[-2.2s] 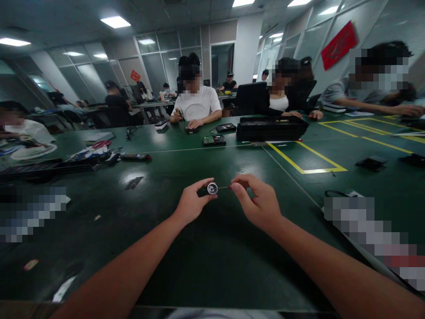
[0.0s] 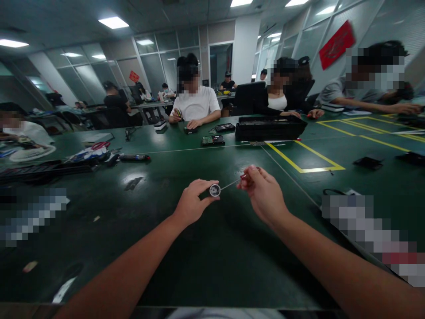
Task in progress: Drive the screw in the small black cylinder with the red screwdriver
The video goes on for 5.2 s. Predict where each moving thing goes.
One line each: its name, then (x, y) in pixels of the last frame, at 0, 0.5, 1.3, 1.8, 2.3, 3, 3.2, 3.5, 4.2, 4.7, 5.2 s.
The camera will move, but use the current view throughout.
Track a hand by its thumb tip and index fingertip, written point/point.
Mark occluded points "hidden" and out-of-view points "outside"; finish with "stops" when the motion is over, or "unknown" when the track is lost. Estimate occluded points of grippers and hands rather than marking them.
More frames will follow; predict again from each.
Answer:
red screwdriver: (242, 178) (237, 180) (233, 184) (232, 186) (231, 186) (233, 182) (241, 179) (236, 181) (230, 185) stops
right hand: (250, 166)/(244, 173) (240, 175)/(236, 177) (230, 180)/(231, 183) (231, 178)/(227, 181) (233, 180)/(228, 176) (236, 174)/(234, 178) (249, 167)/(243, 174) (241, 174)/(237, 178) (231, 184)/(228, 183) (231, 180)/(227, 181) (231, 180)/(227, 176)

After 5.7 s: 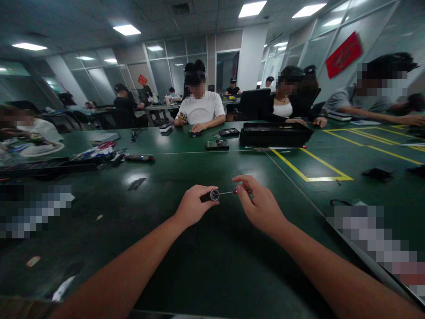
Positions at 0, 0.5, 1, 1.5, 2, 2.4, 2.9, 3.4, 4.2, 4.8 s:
red screwdriver: (236, 191) (237, 191) (238, 190) (243, 184) (240, 185) (236, 189) (239, 190) (238, 190) (244, 183) (238, 187)
right hand: (238, 188)/(231, 181) (238, 183)/(233, 180) (241, 182)/(234, 179) (248, 174)/(245, 180) (244, 178)/(241, 182) (239, 188)/(235, 185) (241, 184)/(236, 177) (242, 185)/(235, 176) (249, 173)/(247, 178) (244, 183)/(240, 183)

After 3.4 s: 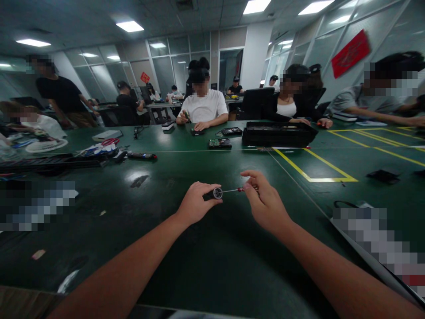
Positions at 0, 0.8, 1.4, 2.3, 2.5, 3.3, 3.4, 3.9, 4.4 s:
small black cylinder with silver rim: (214, 194) (214, 193) (215, 193) (215, 195) (216, 195) (212, 189) (212, 188) (224, 208) (217, 202)
red screwdriver: (241, 189) (247, 182) (242, 186) (240, 188) (240, 188) (246, 182) (245, 182) (244, 178) (244, 176)
small round metal insert: (218, 193) (218, 193) (219, 192) (220, 194) (220, 195) (232, 210) (232, 210) (232, 208) (222, 202)
left hand: (221, 201)/(222, 188) (221, 200)/(221, 187) (221, 200)/(222, 187) (220, 200)/(223, 187) (221, 201)/(223, 188) (219, 195)/(217, 186) (217, 193)/(217, 182) (234, 215)/(235, 205) (225, 206)/(224, 204)
right hand: (245, 183)/(238, 175) (253, 172)/(250, 177) (248, 182)/(244, 182) (245, 186)/(240, 185) (243, 185)/(240, 186) (246, 181)/(243, 177) (245, 181)/(242, 176) (243, 184)/(239, 175) (241, 184)/(238, 176)

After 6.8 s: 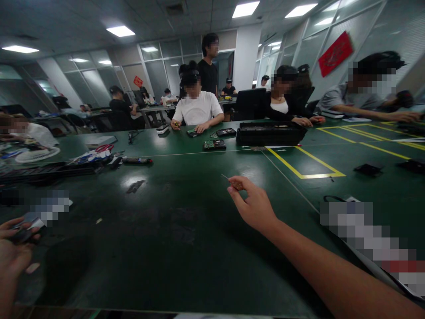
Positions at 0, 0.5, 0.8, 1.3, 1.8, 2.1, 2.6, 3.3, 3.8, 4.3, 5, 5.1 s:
small black cylinder with silver rim: hidden hidden (48, 221) (168, 179) (211, 192) (212, 194) (212, 191) (210, 189) (210, 192) stops
red screwdriver: (232, 183) (232, 183) (232, 183) (235, 180) (240, 188) (233, 188) stops
right hand: (230, 189)/(228, 181) (230, 189)/(228, 181) (230, 189)/(228, 182) (234, 186)/(229, 177) (240, 186)/(237, 181) (236, 189)/(233, 182) (236, 186)/(234, 182) (234, 185)/(237, 186) (229, 188)/(242, 198) (231, 190)/(229, 187) (233, 187)/(230, 187) (238, 184)/(234, 181)

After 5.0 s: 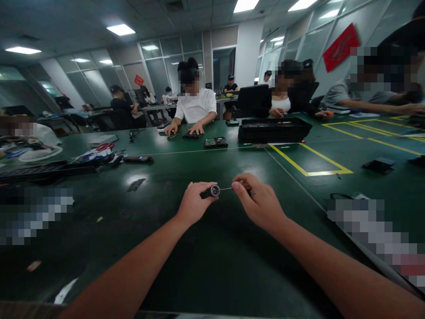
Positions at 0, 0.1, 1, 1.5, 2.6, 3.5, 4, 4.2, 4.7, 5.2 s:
red screwdriver: (236, 187) (237, 186) (240, 181) (237, 184) (235, 185) (237, 182) (239, 186) (239, 186) (237, 182) (243, 180)
right hand: (235, 185)/(232, 184) (241, 181)/(236, 178) (247, 175)/(242, 176) (240, 180)/(237, 180) (236, 185)/(235, 180) (239, 178)/(238, 180) (238, 178)/(236, 183) (242, 180)/(235, 174) (239, 178)/(237, 177) (246, 172)/(242, 175)

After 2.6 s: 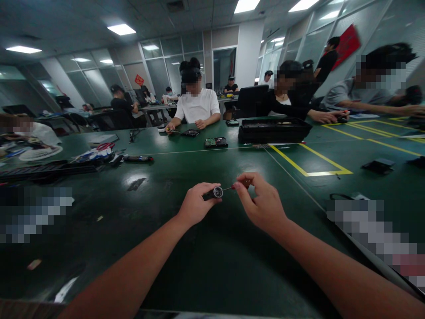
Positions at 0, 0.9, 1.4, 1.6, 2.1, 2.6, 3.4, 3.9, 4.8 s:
red screwdriver: (236, 185) (237, 182) (239, 186) (239, 186) (238, 182) (243, 179) (241, 187) (238, 186) (240, 181)
right hand: (237, 185)/(236, 179) (240, 178)/(238, 180) (239, 178)/(237, 183) (243, 180)/(235, 174) (239, 177)/(238, 176) (246, 172)/(243, 175) (241, 176)/(237, 183) (241, 178)/(236, 177) (244, 173)/(240, 178)

